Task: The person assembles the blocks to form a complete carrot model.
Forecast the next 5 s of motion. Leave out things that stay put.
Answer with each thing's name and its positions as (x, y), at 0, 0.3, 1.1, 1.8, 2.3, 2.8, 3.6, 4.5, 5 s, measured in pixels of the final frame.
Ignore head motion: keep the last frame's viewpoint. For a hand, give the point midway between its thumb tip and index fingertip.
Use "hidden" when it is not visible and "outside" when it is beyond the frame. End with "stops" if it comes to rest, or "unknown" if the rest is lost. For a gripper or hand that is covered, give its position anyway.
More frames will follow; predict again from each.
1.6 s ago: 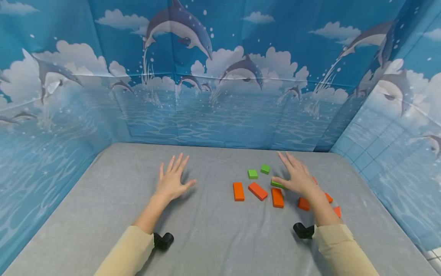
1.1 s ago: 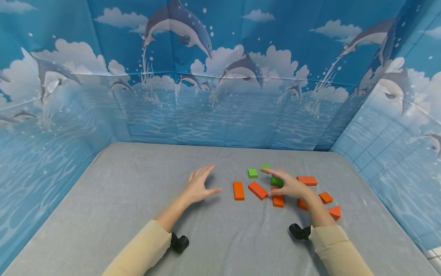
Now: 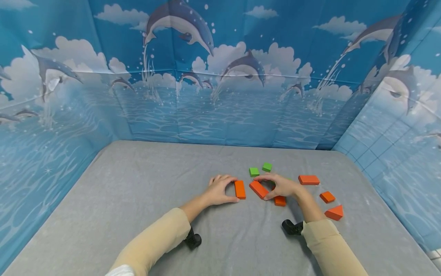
orange rectangular block: (240, 189) (239, 189) (218, 185) stops
red-orange rectangular block: (259, 189) (259, 189) (259, 190) (253, 188) (234, 185) (228, 185) stops
left hand: (246, 189) (244, 189) (223, 185) stops

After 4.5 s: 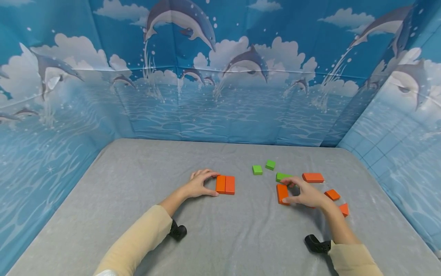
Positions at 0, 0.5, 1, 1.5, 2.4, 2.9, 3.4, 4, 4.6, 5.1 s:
orange rectangular block: (283, 194) (283, 194) (256, 183) (240, 185) stops
small orange square block: (311, 201) (311, 201) (311, 201) (311, 201) (311, 201) (311, 201) (311, 201) (310, 201) (271, 188) (231, 194)
right hand: (289, 191) (290, 193) (264, 183) (248, 185) (249, 183) (297, 183) (319, 198) (317, 201) (278, 188) (239, 193)

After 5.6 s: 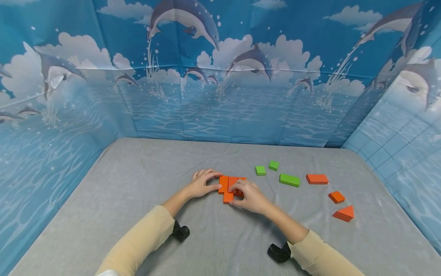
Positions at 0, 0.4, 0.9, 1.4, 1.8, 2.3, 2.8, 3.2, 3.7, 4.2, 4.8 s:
small orange square block: (336, 197) (336, 197) (336, 197) (336, 197) (336, 197) (336, 196) (335, 194) (306, 184) (257, 189) (239, 198) (238, 199)
right hand: (236, 198) (236, 198) (238, 195) (297, 173) (333, 184) (343, 196) (341, 194) (312, 185) (264, 190) (244, 199) (244, 200)

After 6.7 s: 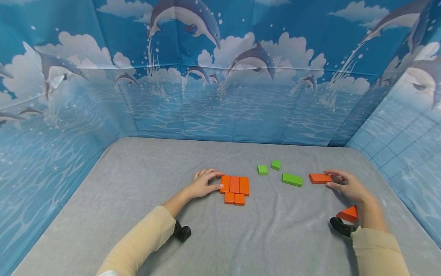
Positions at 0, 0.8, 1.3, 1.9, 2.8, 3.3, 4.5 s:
red-orange rectangular block: (320, 179) (316, 170) (273, 177) (240, 202) (235, 209) stops
right hand: (330, 177) (326, 171) (285, 178) (252, 204) (248, 213) (249, 212) (259, 203)

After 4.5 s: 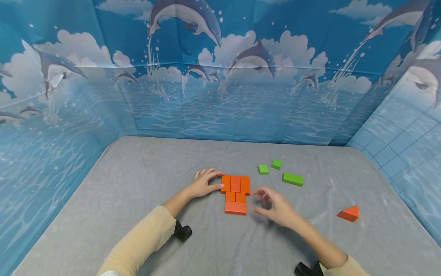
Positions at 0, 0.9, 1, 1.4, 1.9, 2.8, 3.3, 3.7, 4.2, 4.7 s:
red-orange triangular block: (349, 213) (349, 213) (349, 214) (349, 213) (315, 200) (240, 212) (235, 215) stops
right hand: (260, 203) (354, 207) (355, 210) (354, 212) (322, 200) (244, 215) (239, 218) stops

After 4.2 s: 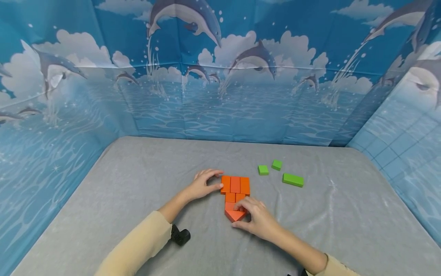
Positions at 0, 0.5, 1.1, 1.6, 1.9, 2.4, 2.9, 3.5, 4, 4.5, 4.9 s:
long green block: (293, 180) (293, 180) (293, 180) (293, 180) (293, 180) (292, 179) (260, 165) (236, 169) stops
left hand: (231, 180) (233, 191) stops
right hand: (240, 218) (240, 218) (262, 192) (304, 177) (306, 180) (304, 178) (273, 166) (249, 169) (248, 169) stops

